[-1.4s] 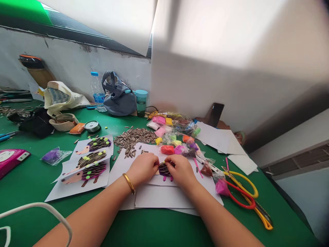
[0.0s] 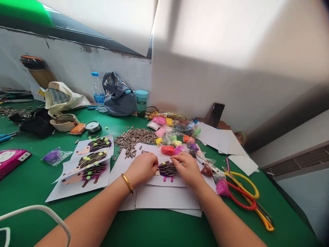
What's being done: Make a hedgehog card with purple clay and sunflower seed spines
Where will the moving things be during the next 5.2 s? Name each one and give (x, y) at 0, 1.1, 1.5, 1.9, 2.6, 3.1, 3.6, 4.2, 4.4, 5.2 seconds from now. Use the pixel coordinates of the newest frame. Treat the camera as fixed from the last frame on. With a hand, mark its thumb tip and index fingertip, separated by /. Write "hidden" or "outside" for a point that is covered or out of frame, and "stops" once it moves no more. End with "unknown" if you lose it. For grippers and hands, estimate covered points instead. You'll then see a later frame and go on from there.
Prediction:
bag of red clay: (168, 150) (167, 148) (169, 157) (169, 159) (170, 159) (171, 161) (172, 162) (173, 158) (171, 153) (169, 148)
left hand: (155, 165)/(157, 168) (157, 152)/(159, 149) (165, 158)/(166, 151) (167, 161)/(169, 157) (167, 160)/(169, 156) (165, 159)/(165, 161) (166, 160)/(166, 162) (164, 155)/(164, 153) (161, 150)/(159, 144) (169, 160)/(168, 160)
right hand: (173, 159)/(170, 160) (166, 152)/(167, 147) (171, 159)/(168, 155) (173, 161)/(169, 158) (171, 163)/(169, 161) (172, 163)/(170, 162) (171, 164)/(169, 164) (170, 160)/(170, 161) (173, 154)/(170, 152) (179, 157)/(173, 152)

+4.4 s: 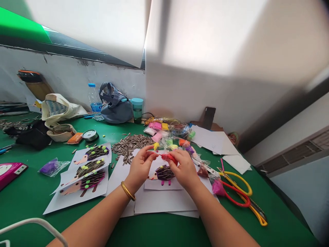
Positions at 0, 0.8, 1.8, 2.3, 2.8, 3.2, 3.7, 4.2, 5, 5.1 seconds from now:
small red clay ball: hidden hidden hidden (172, 167) (169, 172) stops
left hand: (157, 154)/(156, 149) (165, 164)/(164, 164) (169, 169)/(169, 160) (153, 159)/(154, 163) (154, 161)/(154, 165) (154, 162)/(155, 165) (154, 162)/(154, 165) (154, 162)/(155, 165) (157, 164)/(156, 165) (160, 167)/(159, 166)
right hand: (169, 158)/(166, 156) (175, 161)/(170, 156) (168, 173)/(166, 171) (173, 169)/(172, 169) (170, 173)/(170, 174) stops

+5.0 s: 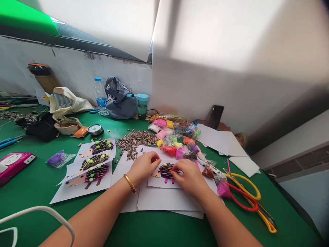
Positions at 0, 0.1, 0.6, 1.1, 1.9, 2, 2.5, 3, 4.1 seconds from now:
bag of red clay: (170, 150) (170, 150) (170, 150) (170, 150) (170, 150) (170, 150) (170, 150) (170, 150) (172, 161)
left hand: (160, 161)/(160, 162) (164, 164)/(163, 163) (167, 173)/(169, 170) (167, 172)/(169, 171) (167, 172)/(168, 172) (167, 172)/(168, 171) (164, 165)/(165, 165) (157, 156)/(160, 157) (165, 159)/(170, 156)
right hand: (173, 171)/(174, 173) (173, 171)/(174, 173) (174, 171)/(175, 173) (174, 171)/(174, 173) (174, 171)/(172, 173) (174, 171)/(173, 173) (175, 171)/(174, 172) (177, 158)/(175, 157) (174, 163)/(170, 155)

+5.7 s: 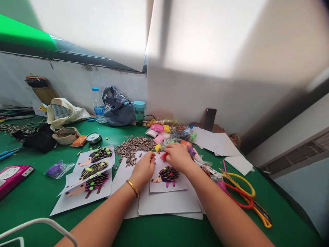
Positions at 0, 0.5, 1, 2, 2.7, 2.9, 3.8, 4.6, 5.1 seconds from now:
bag of magenta clay: (221, 187) (221, 187) (221, 187) (221, 187) (221, 187) (221, 187) (221, 187) (221, 188) (194, 189)
left hand: (153, 159)/(155, 157) (154, 160)/(156, 159) (155, 161)/(158, 159) (156, 160)/(158, 160) (156, 161)/(158, 160) (156, 161)/(158, 160) (156, 161)/(158, 160) (156, 158)/(159, 157) (174, 179)/(176, 175)
right hand: (168, 153)/(164, 153) (159, 150)/(160, 150) (174, 164)/(172, 164) (171, 174)/(169, 175) (169, 174)/(168, 175) (169, 174)/(168, 175) (178, 166)/(176, 168) (222, 194)/(222, 183) (200, 198)/(193, 182)

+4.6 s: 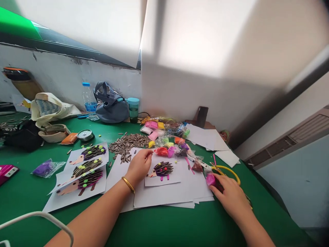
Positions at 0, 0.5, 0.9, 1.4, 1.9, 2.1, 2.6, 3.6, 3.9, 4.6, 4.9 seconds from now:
bag of magenta clay: (211, 180) (187, 181) (182, 183) (180, 185) (178, 185) (176, 185) (180, 181) (185, 174) (185, 177) (186, 163) (186, 160)
small piece of magenta clay: hidden hidden hidden hidden hidden hidden (174, 176) (172, 169) (171, 172) (164, 161) (163, 163)
left hand: (151, 155)/(154, 153) (168, 173)/(170, 170) (175, 182)/(181, 184) (176, 187)/(177, 182) (173, 182)/(170, 185) (174, 185)/(169, 187) (173, 177)/(175, 178) (169, 169)/(167, 168) (170, 171)/(168, 174) (165, 161)/(166, 160) (167, 165)/(164, 161)
right hand: (212, 185)/(212, 175) (192, 189)/(185, 175) (183, 188)/(179, 180) (182, 188)/(178, 186) (178, 190)/(175, 179) (176, 188)/(175, 187) (179, 182)/(180, 187) (182, 177)/(179, 168) (180, 179)/(177, 169) (187, 163)/(184, 158) (188, 162)/(185, 157)

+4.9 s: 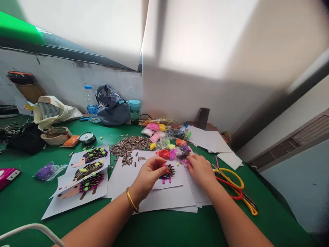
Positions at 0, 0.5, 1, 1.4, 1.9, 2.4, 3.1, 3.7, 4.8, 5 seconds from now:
small piece of magenta clay: (165, 165) (166, 165) (167, 170) (168, 169) (170, 171) (174, 166) (175, 161) (174, 164) hidden hidden
hedgehog card with purple body and brown legs: (78, 189) (78, 189) (78, 189) (78, 189) (78, 189) (78, 189) (78, 189) (78, 189) (63, 214) (65, 213)
left hand: (169, 167)/(166, 164) (167, 164)/(166, 162) (171, 167)/(172, 178) (170, 169)/(169, 177) (168, 171)/(169, 174) (166, 168)/(164, 168) (164, 168)/(168, 165) (106, 208)/(111, 197) (98, 219)/(101, 207) (102, 216)/(106, 206)
right hand: (190, 164)/(187, 159) (175, 164)/(169, 159) (171, 171)/(167, 171) (170, 171)/(167, 172) (174, 172)/(173, 174) (175, 165)/(175, 166) (178, 161)/(175, 159) (177, 164)/(173, 161) (133, 203)/(124, 202) (135, 202)/(128, 200)

